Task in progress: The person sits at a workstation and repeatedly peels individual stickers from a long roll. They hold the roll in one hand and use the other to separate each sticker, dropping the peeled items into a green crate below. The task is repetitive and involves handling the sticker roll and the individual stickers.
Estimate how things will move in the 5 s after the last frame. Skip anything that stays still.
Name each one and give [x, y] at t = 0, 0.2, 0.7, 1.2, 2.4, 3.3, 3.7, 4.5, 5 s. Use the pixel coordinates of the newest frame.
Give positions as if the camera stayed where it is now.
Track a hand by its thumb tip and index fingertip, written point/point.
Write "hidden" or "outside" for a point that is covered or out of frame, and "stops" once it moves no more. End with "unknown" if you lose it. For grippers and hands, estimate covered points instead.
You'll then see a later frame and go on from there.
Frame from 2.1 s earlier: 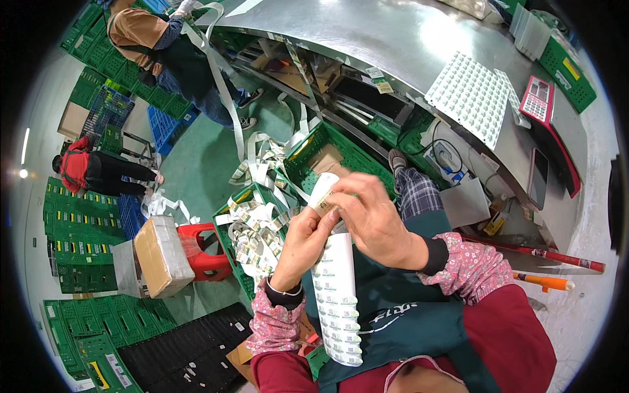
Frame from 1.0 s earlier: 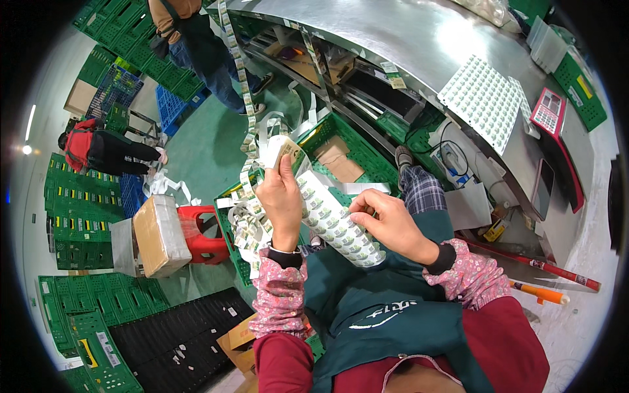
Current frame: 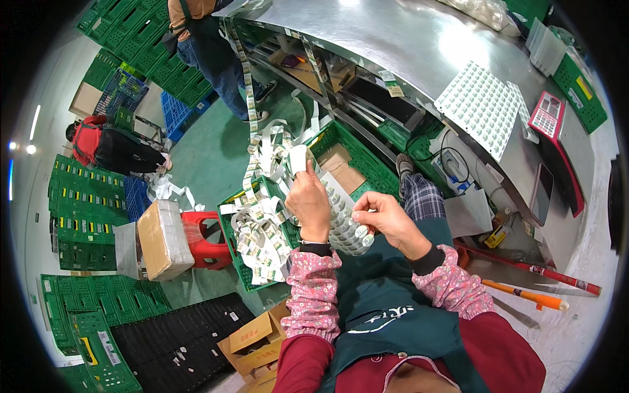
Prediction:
folded sheet of small oval stickers: [343, 214] [333, 242] [320, 291] [348, 283] [331, 286] [350, 285] [348, 281] [356, 280] [355, 263]
long strip of green vegetable labels: [300, 160] [295, 170] [322, 204] [325, 193] [339, 183] [333, 181] [347, 163] [336, 179] [330, 161]
left hand: [307, 162]/[305, 179] [289, 172]/[298, 174] [309, 205]/[322, 211] [315, 201]/[324, 207] [340, 202]/[345, 203] [331, 192]/[342, 203] [352, 202]/[353, 203] [336, 193]/[340, 204] [327, 177]/[338, 178]
right hand: [354, 214]/[357, 213] [371, 203]/[371, 206] [340, 212]/[349, 218] [337, 205]/[350, 197] [347, 175]/[354, 179] [355, 208]/[352, 192] [356, 164]/[370, 163] [358, 192]/[350, 168] [363, 143]/[365, 132]

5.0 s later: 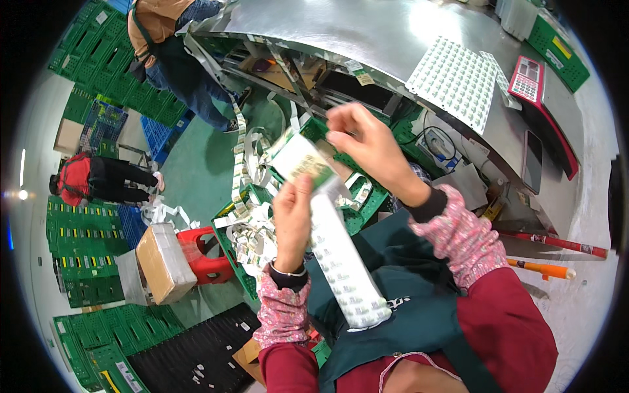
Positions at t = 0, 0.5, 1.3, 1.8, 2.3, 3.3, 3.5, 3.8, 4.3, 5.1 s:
folded sheet of small oval stickers: [344, 262] [307, 224] [324, 290] [326, 291] [329, 284] [317, 220] [320, 214] [346, 222] stops
long strip of green vegetable labels: [303, 164] [239, 184] [295, 198] [305, 185] [318, 192] [249, 175] [251, 178] [263, 199] [281, 220] [291, 220]
left hand: [301, 181]/[314, 180] [232, 188]/[244, 187] [284, 206]/[305, 212] [308, 206]/[319, 203] [304, 198]/[315, 211] [241, 177]/[259, 179] [243, 182]/[262, 180] [256, 196]/[251, 191] [291, 228]/[296, 218] [295, 225]/[295, 224]
right hand: [331, 141]/[332, 129] [356, 238]/[361, 226] [314, 210]/[320, 208] [315, 184]/[329, 181] [333, 195]/[336, 179] [362, 228]/[363, 211] [362, 234]/[367, 212] [387, 197]/[384, 195] [384, 190]/[386, 194] [377, 198]/[380, 197]

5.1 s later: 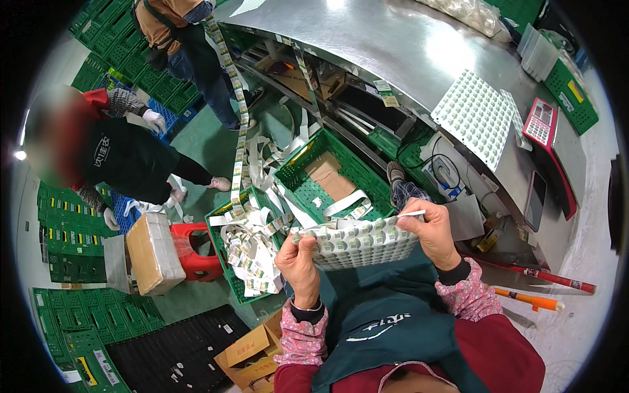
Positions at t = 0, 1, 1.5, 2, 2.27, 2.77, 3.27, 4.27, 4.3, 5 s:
folded sheet of small oval stickers: [361, 244] [363, 254] [357, 264] [349, 254] [348, 258] [347, 258] [354, 262] [303, 302] [296, 301] [332, 303]
long strip of green vegetable labels: [307, 232] [324, 238] [309, 213] [294, 203] [298, 204] [298, 211] [294, 209] [341, 213] [345, 210] [332, 215]
left hand: [311, 238]/[310, 237] [333, 253]/[327, 248] [329, 249]/[321, 248] [299, 233]/[299, 237] [307, 234]/[305, 239] [313, 231]/[310, 235] [319, 225]/[316, 231] [259, 233]/[271, 251] [244, 232]/[255, 252] [324, 222]/[328, 237]
right hand: [398, 222]/[400, 221] [389, 250]/[388, 223] [366, 248]/[369, 234] [349, 248]/[345, 223] [328, 234]/[326, 218] [331, 228]/[332, 216] [337, 229]/[341, 222] [339, 233]/[330, 233] [347, 230]/[336, 229] [353, 214]/[357, 218]

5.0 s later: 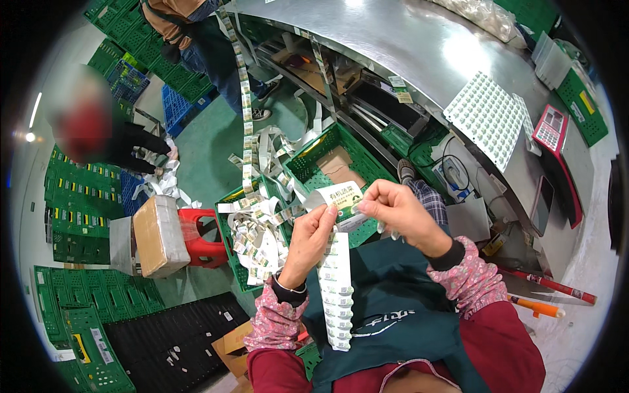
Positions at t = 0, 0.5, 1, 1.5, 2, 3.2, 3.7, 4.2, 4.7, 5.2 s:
folded sheet of small oval stickers: [336, 290] [327, 288] [327, 286] [317, 292] [339, 286] [337, 287] [343, 284] [352, 226] [345, 218] [334, 217]
long strip of green vegetable labels: [341, 201] [334, 190] [332, 193] [339, 183] [350, 187] [354, 188] [351, 183] [314, 160] [303, 152] [304, 161]
left hand: [333, 207]/[336, 224] [336, 203]/[342, 208] [316, 194]/[332, 203] [330, 200]/[339, 195] [344, 189]/[354, 201] [339, 186]/[354, 202] [342, 188]/[350, 190] [309, 158]/[315, 162] [308, 158]/[300, 174] [304, 162]/[300, 175]
right hand: [362, 201]/[366, 205] [352, 187]/[361, 189] [359, 208]/[362, 196] [359, 189]/[363, 189] [379, 200]/[375, 176] [376, 197]/[370, 156] [366, 199]/[371, 162] [366, 188]/[364, 181] [359, 214]/[359, 205] [353, 235]/[354, 228]

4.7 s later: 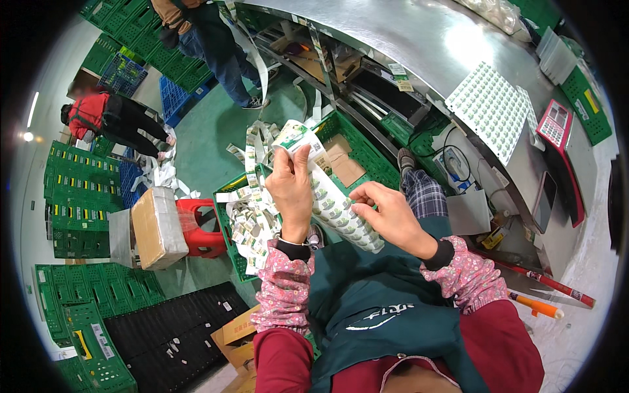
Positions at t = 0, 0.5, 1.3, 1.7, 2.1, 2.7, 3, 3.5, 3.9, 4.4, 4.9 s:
folded sheet of small oval stickers: [342, 209] [331, 208] [322, 284] [345, 277] [341, 277] [341, 271] [357, 270] [344, 274] [361, 272] [352, 278] [364, 273]
long strip of green vegetable labels: [299, 141] [301, 150] [359, 178] [351, 178] [356, 174] [348, 175] [350, 172] [357, 152] [359, 167] [383, 141] [368, 171]
left hand: [304, 147]/[296, 164] [301, 151]/[297, 164] [349, 214]/[348, 214] [341, 190]/[343, 205] [356, 194]/[353, 190] [338, 175]/[353, 183] [348, 178]/[350, 191] [348, 181]/[355, 191] [348, 177]/[353, 189] [371, 191]/[374, 186] [365, 183]/[368, 181]
right hand: [357, 205]/[357, 195] [350, 227]/[351, 220] [365, 185]/[364, 192] [362, 191]/[370, 192] [363, 181]/[373, 178] [369, 179]/[372, 164] [361, 186]/[373, 173] [386, 135]/[388, 129] [373, 193]/[378, 170] [399, 124]/[400, 117] [390, 184]/[385, 153]

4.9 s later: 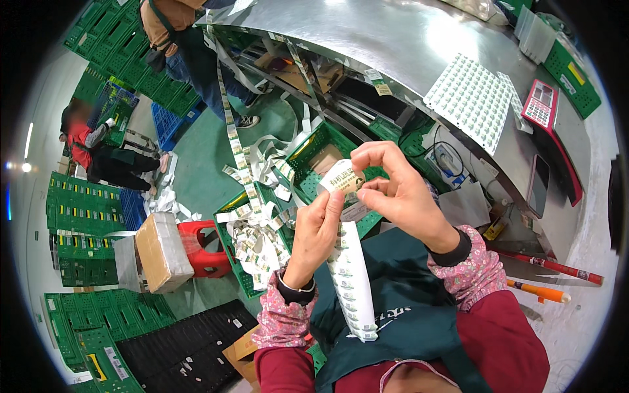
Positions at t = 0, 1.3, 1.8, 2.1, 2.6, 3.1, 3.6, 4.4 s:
folded sheet of small oval stickers: [352, 281] [313, 226] [317, 263] [337, 282] [332, 279] [340, 283] [341, 282] [329, 221]
long strip of green vegetable labels: [343, 183] [260, 168] [292, 184] [316, 193] [324, 180] [323, 185] [325, 167] [274, 172]
left hand: [342, 194]/[347, 192] [252, 171]/[260, 179] [277, 186]/[291, 196] [314, 206]/[320, 207] [325, 201]/[327, 201] [318, 196]/[325, 213] [340, 201]/[342, 200] [260, 174]/[274, 176]
right hand: [365, 193]/[356, 163] [361, 245]/[366, 241] [360, 224]/[366, 218] [329, 197]/[334, 198] [329, 168]/[336, 173] [336, 203]/[340, 184] [327, 142]/[332, 142] [370, 244]/[375, 225]

